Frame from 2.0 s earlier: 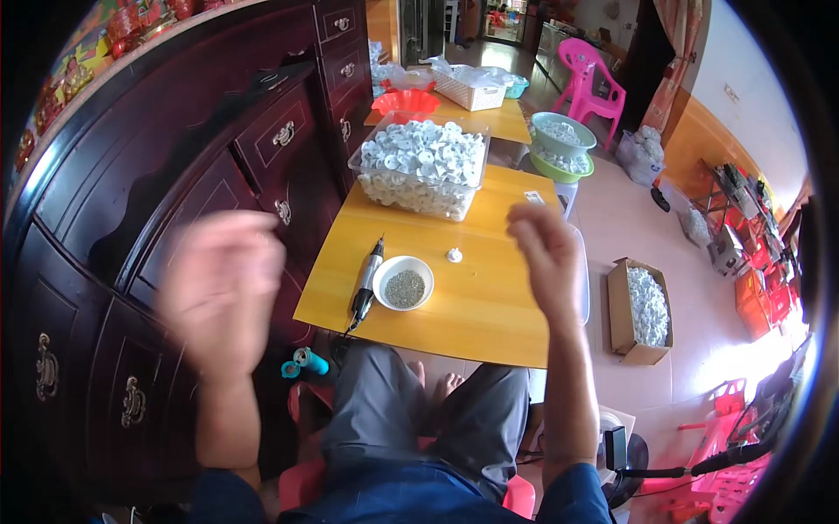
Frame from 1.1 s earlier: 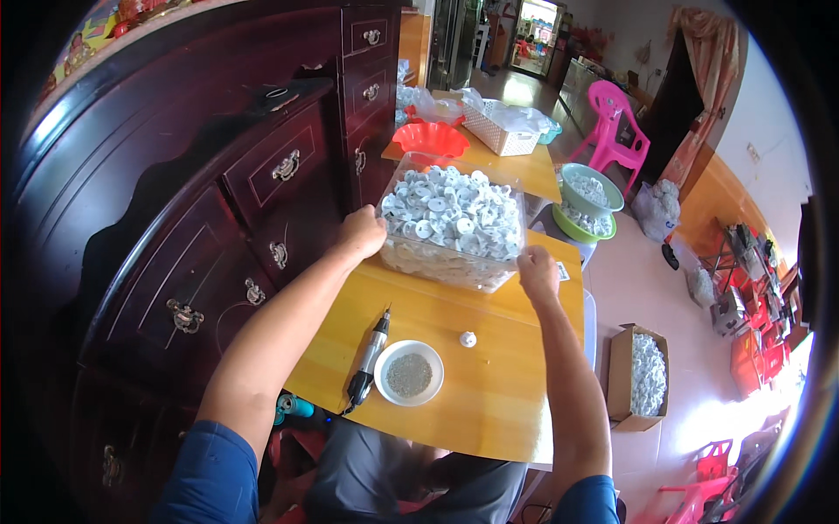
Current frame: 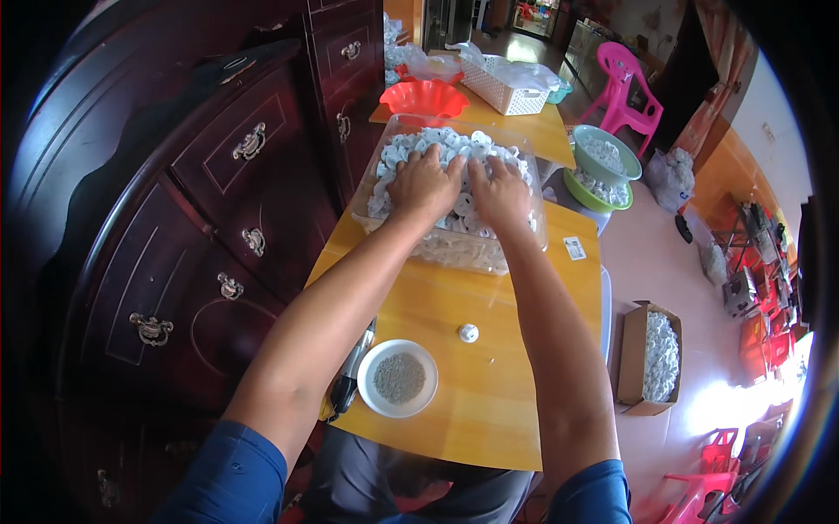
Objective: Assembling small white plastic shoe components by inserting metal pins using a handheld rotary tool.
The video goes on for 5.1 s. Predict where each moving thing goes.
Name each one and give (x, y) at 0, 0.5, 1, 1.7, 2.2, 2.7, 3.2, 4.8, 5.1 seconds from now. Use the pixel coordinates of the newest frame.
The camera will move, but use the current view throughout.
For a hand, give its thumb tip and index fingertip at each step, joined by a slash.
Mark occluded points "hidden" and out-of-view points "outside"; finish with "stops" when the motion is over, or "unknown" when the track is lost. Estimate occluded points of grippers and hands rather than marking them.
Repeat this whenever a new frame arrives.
handful of white plastic components: hidden (463, 175) (469, 170) (461, 256) (443, 285) (430, 324) stops
left hand: (460, 159)/(434, 148) (463, 152)/(441, 148) (463, 136)/(460, 135) (454, 225)/(459, 222) (426, 246)/(432, 254) (449, 261)/(438, 242) (439, 155)/(412, 132) (472, 235)/(473, 234) (457, 253)/(457, 254)
right hand: (474, 163)/(489, 159) (473, 158)/(487, 159) (482, 138)/(483, 142) (477, 220)/(473, 217) (466, 260)/(458, 255) (487, 268)/(485, 257) (434, 210)/(475, 174) (477, 249)/(489, 231) (463, 264)/(471, 251)

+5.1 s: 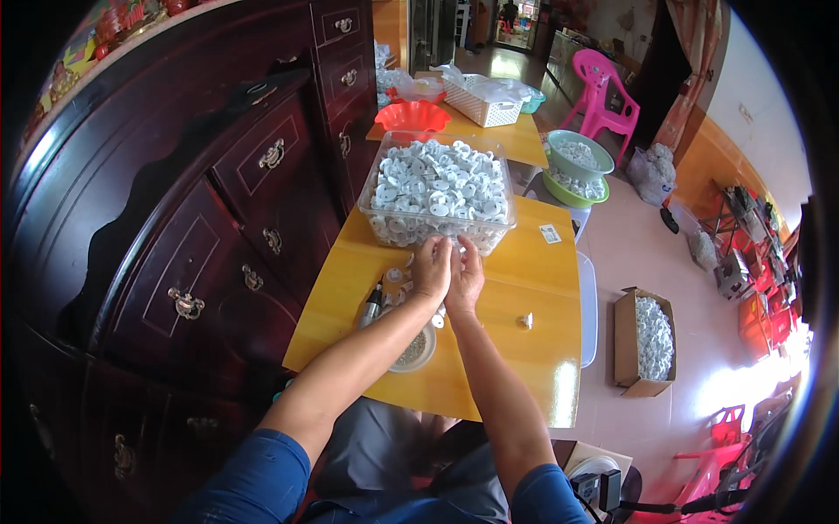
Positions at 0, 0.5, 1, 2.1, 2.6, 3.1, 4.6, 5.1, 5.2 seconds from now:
silver and black rotary tool: (370, 309) (370, 309) (370, 309) (370, 309) (370, 309) (341, 333) (358, 442) (364, 444) (369, 444)
white bowl of metal pins: (413, 348) (413, 348) (413, 348) (413, 348) (413, 348) (413, 348) (513, 279) stops
handful of white plastic components: (451, 254) (441, 274) (429, 274) stops
left hand: (445, 238)/(446, 242) (434, 242)/(434, 242) (365, 208)/(347, 202) (341, 354)/(326, 330) (371, 363)/(348, 311) (344, 350)/(339, 339) (374, 459)/(368, 444) stops
right hand: (451, 248)/(457, 238) (453, 255)/(457, 242) (516, 199)/(532, 190) (596, 251)/(594, 225) unknown

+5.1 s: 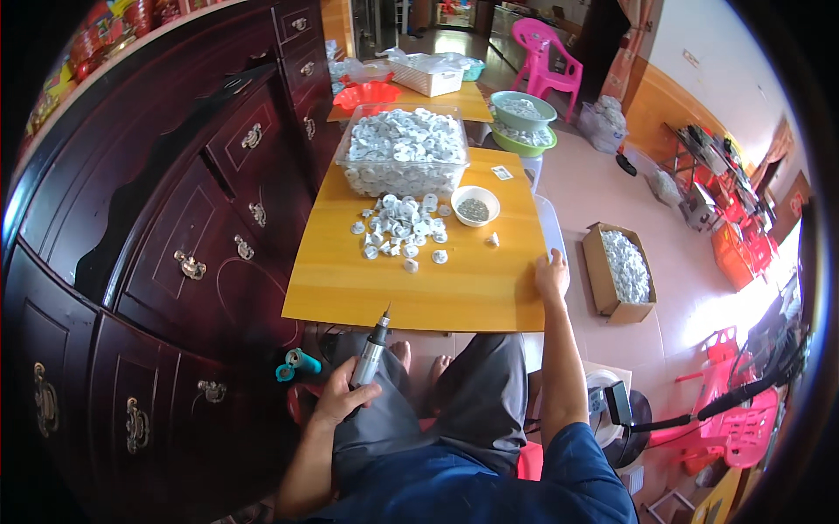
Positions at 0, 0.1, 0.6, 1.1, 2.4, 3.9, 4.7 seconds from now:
silver and black rotary tool: (368, 359) (372, 359) (360, 344) (365, 340) (383, 348) (419, 376) (410, 371)
translucent white plastic tub: (551, 236) (554, 239) (547, 246) (545, 262) (560, 298) stops
left hand: (381, 389)/(374, 375) (381, 389)/(375, 372) (362, 390)/(355, 371) (363, 374)/(355, 360) (394, 381)/(392, 359) (421, 402)/(416, 370) (410, 397)/(404, 364)
right hand: (542, 256)/(552, 252) (556, 267)/(559, 264) (527, 299)/(531, 287) (523, 311)/(521, 312) (458, 243)/(463, 243) (464, 304)/(460, 304) (448, 313)/(448, 308)

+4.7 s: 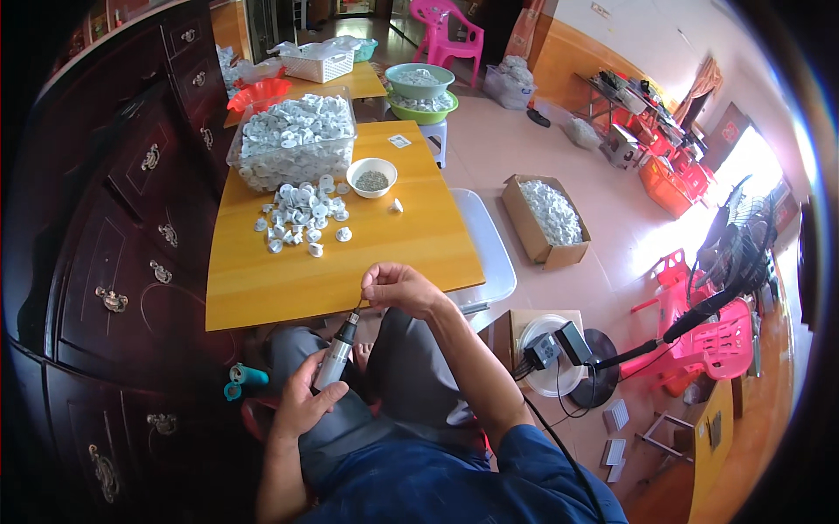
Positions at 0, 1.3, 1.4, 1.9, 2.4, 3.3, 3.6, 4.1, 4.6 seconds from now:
silver and black rotary tool: (336, 358) (325, 351) (324, 350) (314, 349) stops
small white plastic component: (396, 206) (396, 206) (396, 206) (396, 206) (396, 206) (405, 220) (362, 264) (343, 278) (336, 282)
tiny metal pin: (362, 300) (346, 291) (344, 290) (331, 290) (316, 276) (315, 277) (315, 281) (327, 287) hidden
left hand: (348, 386)/(336, 354) (340, 376)/(319, 340) (341, 375)/(321, 342) (329, 372)/(317, 340) (326, 367)/(311, 339) (326, 372)/(307, 338) (328, 371)/(309, 340) stops
right hand: (367, 291)/(366, 286) (346, 283)/(346, 280) (345, 280)/(343, 281) (336, 279)/(332, 283) (337, 273)/(321, 269) (397, 223)/(399, 215) (351, 265)/(351, 257) (341, 283)/(336, 273) (334, 283)/(329, 276)

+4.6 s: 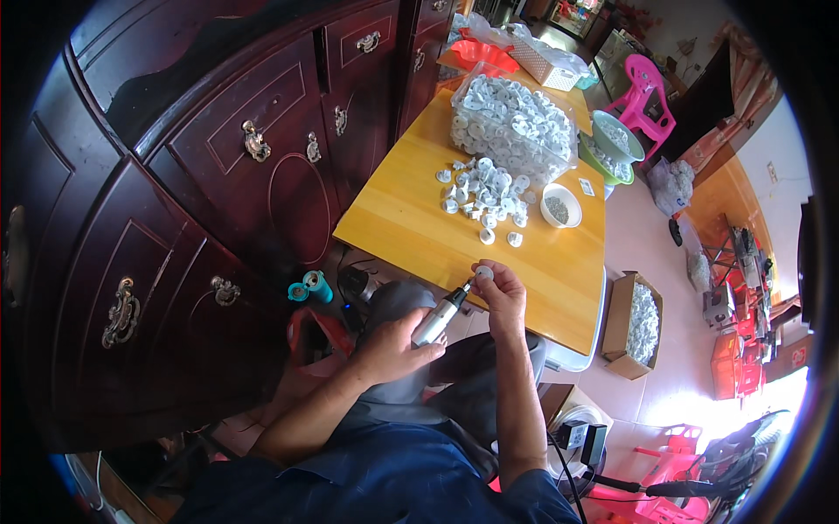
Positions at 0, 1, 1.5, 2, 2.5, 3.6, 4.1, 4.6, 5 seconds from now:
small white plastic component: (484, 274) (484, 277) (484, 281) (484, 279) hidden hidden (579, 282) stops
tiny metal pin: hidden hidden hidden hidden hidden hidden (502, 252) (483, 272) (480, 276)
left hand: (441, 348)/(437, 316) (443, 347)/(439, 319) (442, 344)/(444, 320) (440, 347)/(443, 321) (436, 355)/(443, 328) (435, 353)/(435, 314) (443, 352)/(448, 329) (442, 350)/(445, 326) (444, 352)/(445, 313)
right hand: (482, 274)/(480, 264) (481, 277)/(479, 267) (480, 280)/(478, 270) (479, 278)/(477, 269) (570, 252)/(575, 247) (559, 205)/(560, 205) (506, 256)/(504, 251) (491, 265)/(491, 265) (488, 270)/(489, 268)

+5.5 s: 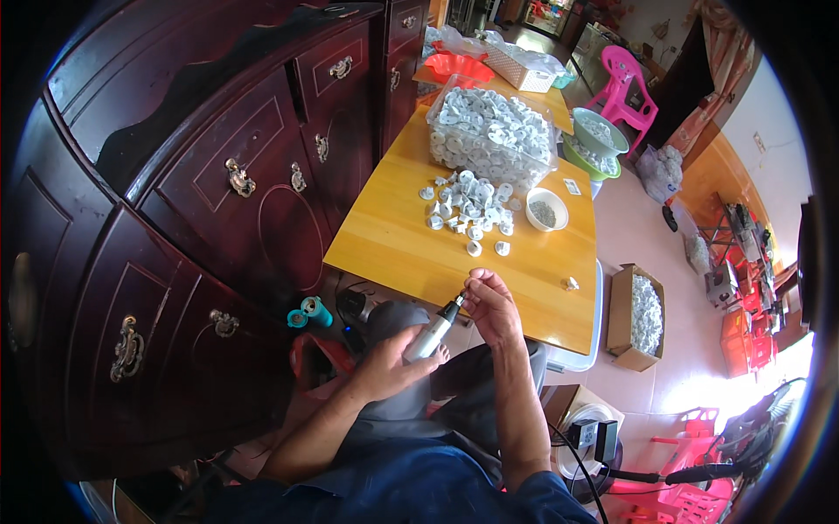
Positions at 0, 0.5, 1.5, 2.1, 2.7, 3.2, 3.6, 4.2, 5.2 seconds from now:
small white plastic component: (473, 248) (472, 249) (465, 269) (457, 276) (456, 278) (455, 279) (457, 282) (455, 283) hidden
left hand: (437, 363)/(436, 337) (432, 355)/(429, 321) (428, 352)/(424, 325) (426, 353)/(421, 327) (426, 353)/(421, 329) stops
right hand: (476, 280)/(474, 274) (478, 249)/(489, 237) (457, 270)/(457, 256) (452, 276)/(453, 263) (451, 280)/(451, 267) (451, 281)/(451, 267) (452, 285)/(454, 272) (450, 286)/(452, 273) (549, 211)/(551, 210)

